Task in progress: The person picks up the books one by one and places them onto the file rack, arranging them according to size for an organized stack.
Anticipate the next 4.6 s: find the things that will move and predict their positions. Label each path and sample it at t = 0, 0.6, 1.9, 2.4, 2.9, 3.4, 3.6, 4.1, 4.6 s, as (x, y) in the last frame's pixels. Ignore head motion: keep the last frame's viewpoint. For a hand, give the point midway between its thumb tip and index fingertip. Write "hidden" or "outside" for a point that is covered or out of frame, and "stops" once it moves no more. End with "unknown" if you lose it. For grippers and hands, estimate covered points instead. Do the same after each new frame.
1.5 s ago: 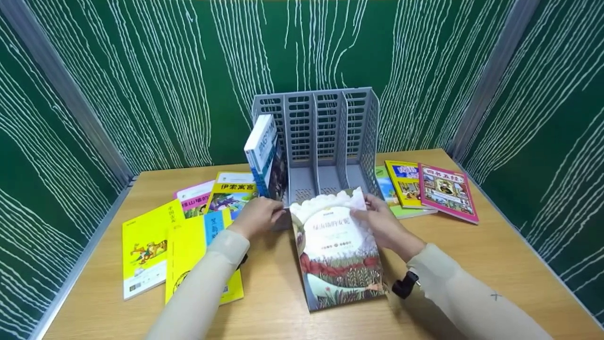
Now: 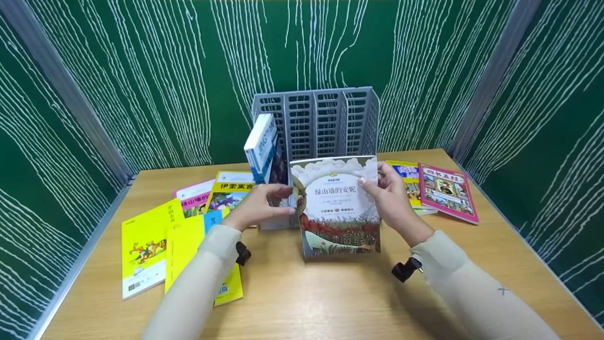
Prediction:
white book with red flower field cover: (337, 207) (329, 206) (302, 186) (276, 158) (254, 141) (249, 139) (254, 139) (267, 140) (274, 152)
left hand: (307, 198) (318, 188) (299, 173) (272, 156) (252, 144) (251, 136) (259, 135) (277, 150) (288, 169)
right hand: (374, 171) (366, 175) (363, 177) (355, 197) (354, 203) stops

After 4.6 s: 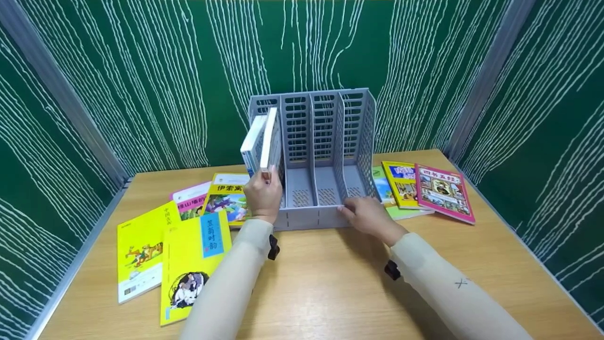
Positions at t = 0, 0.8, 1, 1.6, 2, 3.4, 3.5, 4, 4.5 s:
left hand: (285, 171) (290, 166) (288, 170) (279, 183) (279, 179) (244, 197) (238, 197) (222, 207) (218, 222)

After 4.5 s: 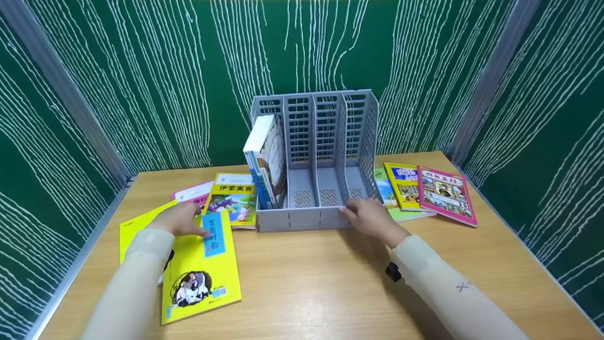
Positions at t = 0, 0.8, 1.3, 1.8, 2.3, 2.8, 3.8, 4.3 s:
yellow book with blue title label: (199, 263) (199, 263) (197, 267) (196, 263) (199, 260) (223, 241) (265, 199) (276, 185)
left hand: (220, 221) (215, 218) (208, 221) (207, 219) (210, 218) (221, 206) (242, 180) (250, 175)
right hand: (352, 207) (352, 207) (353, 207) (352, 206) (353, 207) (353, 207) (352, 203) (353, 172)

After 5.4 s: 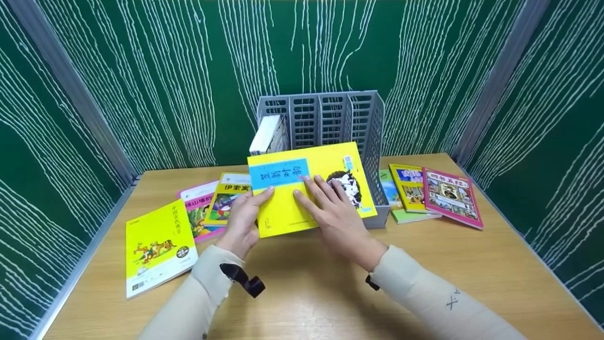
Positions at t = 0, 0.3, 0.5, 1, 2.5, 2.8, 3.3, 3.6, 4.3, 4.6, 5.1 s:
yellow book with blue title label: (310, 188) (309, 191) (308, 191) (310, 186) (327, 149) (320, 154) (301, 158) (301, 164) (292, 160) stops
left hand: (282, 183) (282, 185) (281, 183) (285, 175) (301, 209) (299, 210) (300, 209) (300, 208) (300, 209) (300, 209) (276, 200)
right hand: (313, 205) (316, 202) (319, 199) (328, 190) (335, 164) (329, 168) (313, 173) (309, 181) (303, 180) (307, 180) (327, 182)

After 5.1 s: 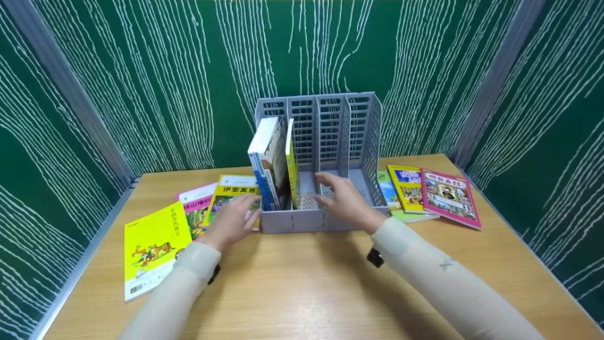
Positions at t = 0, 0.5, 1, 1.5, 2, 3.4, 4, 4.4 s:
yellow and white book with tiger picture: (158, 250) (158, 250) (158, 250) (162, 245) (162, 246) (158, 243) (161, 234) (164, 223)
left hand: (275, 202) (224, 201) (178, 217) (160, 239) (166, 249) (148, 245) (148, 232) (155, 221)
right hand: (325, 184) (348, 191) (357, 202) (359, 210) stops

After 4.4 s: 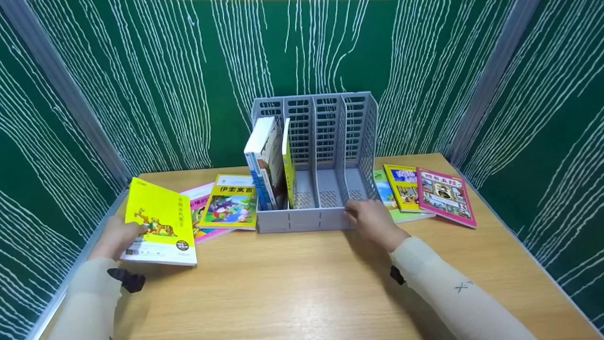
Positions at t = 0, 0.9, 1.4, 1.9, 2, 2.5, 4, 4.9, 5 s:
yellow and white book with tiger picture: (160, 222) (175, 183) (189, 161) (224, 142) (233, 141) (266, 152) (321, 156) (353, 150) (347, 154)
left hand: (151, 221) (177, 189) (194, 178) (220, 173) (225, 172) (261, 179) (280, 176) (288, 208) (289, 208)
right hand: (355, 211) (356, 211) (351, 195) (338, 177) (336, 176) (328, 173) (355, 158) (370, 171) (365, 174)

